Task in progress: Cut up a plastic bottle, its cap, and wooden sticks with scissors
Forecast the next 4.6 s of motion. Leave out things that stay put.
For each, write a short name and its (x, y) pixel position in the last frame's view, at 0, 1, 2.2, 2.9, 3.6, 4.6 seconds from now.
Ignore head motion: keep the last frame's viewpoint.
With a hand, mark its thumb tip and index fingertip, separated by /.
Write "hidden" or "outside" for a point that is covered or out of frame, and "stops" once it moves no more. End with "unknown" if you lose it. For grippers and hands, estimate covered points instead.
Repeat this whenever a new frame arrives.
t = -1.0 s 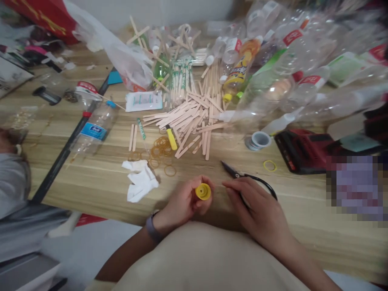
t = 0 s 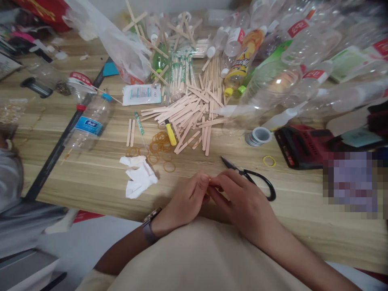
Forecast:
yellow bottle cap: (205, 185) (202, 185) (202, 191) (202, 193) stops
black scissors: (249, 175) (243, 180) (243, 201) (242, 201) (242, 206) (243, 211)
left hand: (207, 173)/(213, 191) (203, 168)/(208, 187) (204, 171)/(204, 192) (206, 172)/(205, 191) (210, 177)/(207, 194) (207, 175)/(209, 196)
right hand: (212, 183)/(211, 190) (250, 189)/(245, 180) (265, 199)/(233, 192) (256, 198)/(230, 192) (251, 203)/(234, 198) (240, 208)/(235, 200)

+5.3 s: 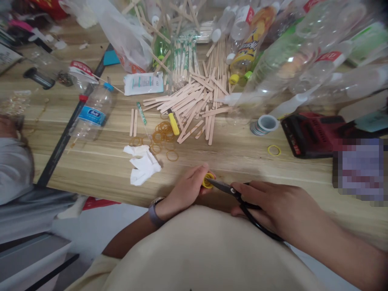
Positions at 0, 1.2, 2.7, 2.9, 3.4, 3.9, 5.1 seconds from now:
yellow bottle cap: (209, 180) (208, 177) (211, 178) (210, 177) (210, 176) (212, 177) (214, 174)
black scissors: (245, 200) (247, 201) (250, 198) (249, 199) (248, 202) (249, 199) (257, 198)
left hand: (207, 163)/(211, 181) (204, 162)/(211, 174) (207, 163)/(212, 173) (206, 163)/(212, 173) (205, 165)/(210, 171) (207, 166)/(211, 171) (215, 178)/(209, 170)
right hand: (235, 202)/(233, 191) (234, 204)/(234, 191) (244, 200)/(240, 187) (241, 198)/(239, 188) (238, 203)/(236, 191) (240, 203)/(242, 189) (245, 205)/(246, 185)

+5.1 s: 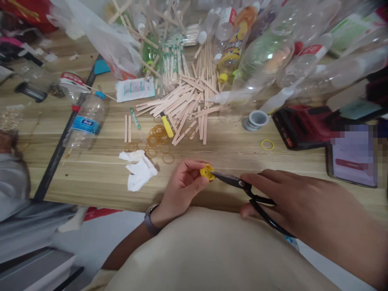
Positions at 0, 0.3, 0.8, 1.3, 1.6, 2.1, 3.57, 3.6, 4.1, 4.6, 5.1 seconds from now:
yellow bottle cap: (207, 173) (206, 172) (207, 174) (208, 175) (207, 175) (203, 179) (181, 158) (181, 158) (177, 158) hidden hidden
black scissors: (252, 193) (250, 194) (248, 191) (249, 192) (260, 171) (246, 155) (257, 154) (259, 153) (278, 148) (278, 148) (251, 159)
clear unlabeled plastic bottle: (267, 58) (267, 58) (267, 58) (267, 58) (267, 58) (267, 58) (267, 58) (267, 58) (258, 68) (197, 138) (185, 156)
left hand: (209, 177)/(203, 169) (213, 180)/(206, 166) (213, 184)/(206, 169) (214, 183)/(207, 169) (211, 187)/(203, 171) (212, 195)/(202, 172) (180, 160)/(184, 152) (181, 160)/(185, 153) (195, 166)/(189, 181) unknown
right hand: (241, 201)/(241, 181) (241, 195)/(240, 182) (248, 191)/(244, 185) (248, 196)/(243, 184) (257, 177)/(255, 163) (253, 161)/(248, 149) (257, 150)/(252, 143) (259, 146)/(255, 139) (246, 103)/(272, 73) (201, 152)/(208, 141) (262, 157)/(255, 149)

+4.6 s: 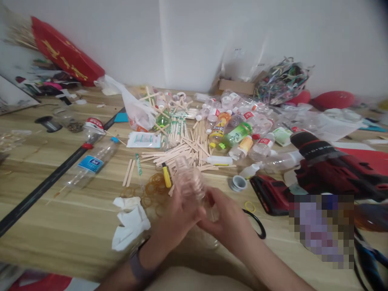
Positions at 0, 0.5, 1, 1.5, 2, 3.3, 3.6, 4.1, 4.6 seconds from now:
black scissors: (253, 222) (238, 221) (237, 220) (241, 216) (247, 231) (224, 201) (270, 221) (239, 244) (235, 241)
clear unlabeled plastic bottle: (197, 200) (188, 216) (184, 222) (188, 224) (189, 225) (182, 234) (186, 219) (192, 220) (191, 221)
right hand: (197, 210)/(203, 200) (247, 219)/(241, 210) (240, 224)/(233, 207) (241, 217)/(235, 198) (239, 210)/(240, 213) (223, 188)/(220, 187) (244, 202)/(234, 189) (237, 215)/(222, 209) (230, 215)/(220, 209)

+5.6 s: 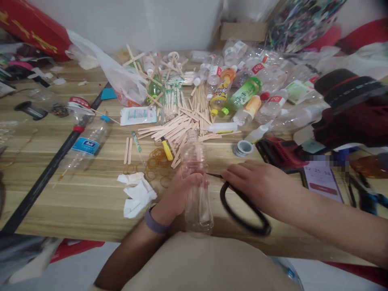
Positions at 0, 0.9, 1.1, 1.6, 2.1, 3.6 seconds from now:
black scissors: (238, 198) (233, 199) (241, 187) (242, 188) (233, 171) (266, 189)
clear unlabeled plastic bottle: (196, 186) (196, 187) (195, 184) (195, 183) (196, 184) (182, 182)
left hand: (203, 174)/(202, 166) (203, 172)/(202, 168) (203, 174)/(199, 164) (203, 174)/(196, 164) (203, 174)/(199, 165) (181, 160)/(192, 158)
right hand: (229, 178)/(226, 185) (224, 178)/(221, 185) (217, 174)/(218, 192) (216, 174)/(217, 193) (218, 177)/(220, 190) (256, 169)/(239, 168)

